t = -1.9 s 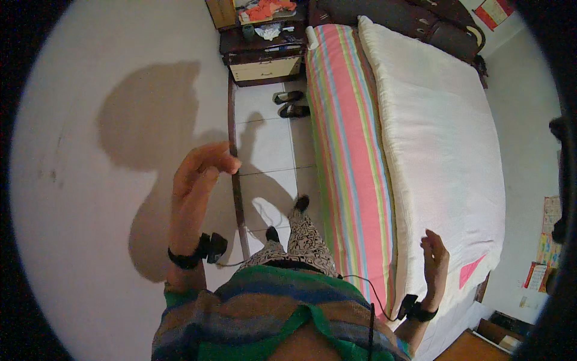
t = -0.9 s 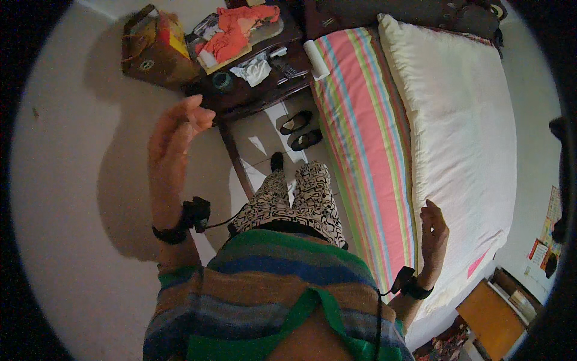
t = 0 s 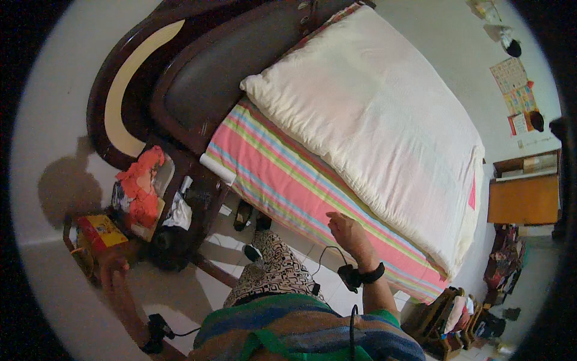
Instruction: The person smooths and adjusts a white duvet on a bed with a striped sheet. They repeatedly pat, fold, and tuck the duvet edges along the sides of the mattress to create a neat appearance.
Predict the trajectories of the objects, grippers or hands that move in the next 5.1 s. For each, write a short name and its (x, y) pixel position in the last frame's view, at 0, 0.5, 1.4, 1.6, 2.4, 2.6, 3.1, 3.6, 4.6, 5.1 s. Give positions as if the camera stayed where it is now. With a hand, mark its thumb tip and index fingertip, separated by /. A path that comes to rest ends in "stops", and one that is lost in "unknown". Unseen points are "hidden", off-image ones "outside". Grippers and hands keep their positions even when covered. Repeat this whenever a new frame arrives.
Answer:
white duvet: (383, 126) (383, 126) (383, 126) (383, 126) (383, 126) (383, 126) (383, 126) (364, 146) (346, 143) (345, 137)
left hand: (118, 270)/(117, 255) (138, 290)/(139, 271) (151, 285)/(152, 271) (164, 264)/(167, 250) (215, 192)/(221, 177) (229, 178)/(236, 164) (255, 143)/(257, 139) (278, 143)/(278, 146) (270, 152)/(266, 150) (233, 119)/(227, 115)
right hand: (331, 224)/(329, 216) (338, 250)/(337, 240) (339, 248)/(340, 236) (349, 240)/(349, 230) (358, 189)/(358, 181) (364, 191)/(363, 184) (357, 190)/(356, 187) (338, 178)/(340, 168) (327, 187)/(323, 181) (340, 197)/(335, 190)

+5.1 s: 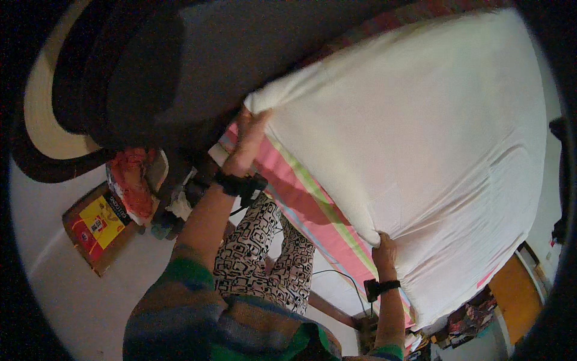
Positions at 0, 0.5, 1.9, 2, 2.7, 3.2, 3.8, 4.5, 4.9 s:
white duvet: (424, 149) (447, 144) (441, 141) (440, 141) (443, 142) (449, 140) (434, 146) (428, 156) (415, 155)
left hand: (280, 106)/(275, 90) (294, 112)/(300, 109) (309, 124)/(308, 116) (304, 127)/(302, 118) (297, 116)/(289, 107) (323, 120)/(314, 109) (287, 125)/(285, 108) (312, 122)/(317, 119) (265, 135)/(269, 132)
right hand: (376, 242)/(376, 231) (347, 124)/(347, 115) (325, 129)/(319, 122) (330, 121)/(323, 113) (349, 104)/(346, 81) (337, 113)/(338, 103) (299, 105)/(295, 94) (338, 136)/(334, 119) (359, 135)/(359, 117)

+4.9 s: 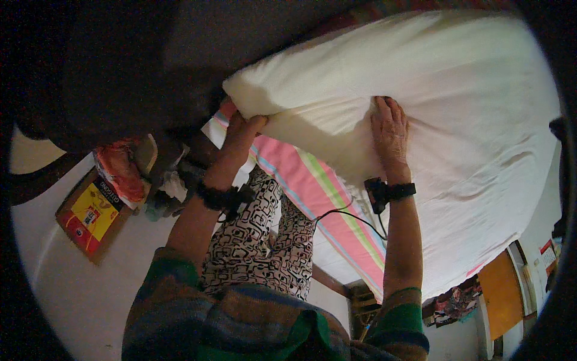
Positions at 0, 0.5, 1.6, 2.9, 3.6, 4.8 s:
white duvet: (428, 140) (415, 141) (441, 143) (458, 143) (450, 152) (456, 129)
left hand: (268, 110)/(273, 104) (275, 139)/(280, 119) (342, 77)/(325, 61) (394, 80)/(392, 35) (426, 66)/(420, 44) (440, 36)/(435, 14)
right hand: (375, 114)/(377, 95) (320, 190)/(313, 180) (320, 176)/(312, 171) (420, 83)/(439, 72) (419, 90)/(437, 86) (461, 83)/(474, 84)

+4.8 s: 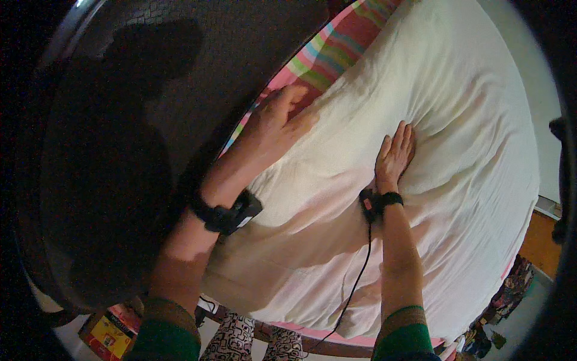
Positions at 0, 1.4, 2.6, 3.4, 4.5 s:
white duvet: (415, 176) (439, 155) (386, 232) (381, 269) (412, 224)
left hand: (312, 122)/(299, 94) (353, 71)/(329, 59) (198, 242)/(193, 215) (203, 257)/(193, 239) (266, 248)/(272, 228)
right hand: (387, 135)/(404, 122) (383, 139)/(397, 122) (334, 283)/(342, 260) (334, 324)/(339, 317) (370, 312)/(366, 298)

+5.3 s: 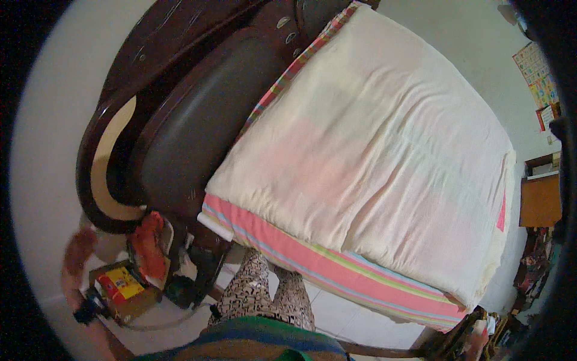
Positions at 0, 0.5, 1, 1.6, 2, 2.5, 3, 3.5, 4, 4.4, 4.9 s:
white duvet: (388, 158) (388, 158) (388, 158) (388, 158) (388, 158) (388, 158) (366, 156) (375, 144) (379, 133) (384, 128) (383, 128)
right hand: (474, 295)/(475, 291) (531, 202)/(533, 197) (507, 283)/(511, 274) (470, 317)/(476, 304) (498, 222)/(499, 203) (364, 75)/(359, 77) (336, 124)/(344, 114) (336, 135)/(343, 124) stops

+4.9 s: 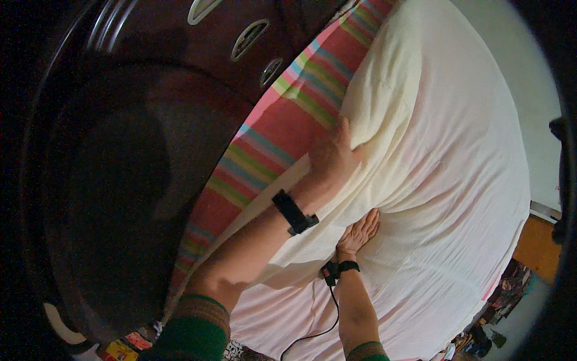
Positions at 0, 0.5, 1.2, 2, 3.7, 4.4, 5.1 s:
white duvet: (415, 199) (415, 211) (393, 205) (391, 195) (407, 188) (409, 193) (409, 205)
left hand: (360, 141)/(341, 116) (363, 138)/(349, 124) (305, 102)/(291, 88) (270, 106)/(267, 89) (314, 155)/(310, 128) (338, 92)/(328, 80) (336, 67)/(324, 61)
right hand: (352, 221)/(367, 209) (351, 224)/(368, 209) (351, 221)/(368, 207) (350, 216)/(367, 202) (365, 131)/(378, 106) (369, 125)/(383, 108) (368, 127)/(384, 108)

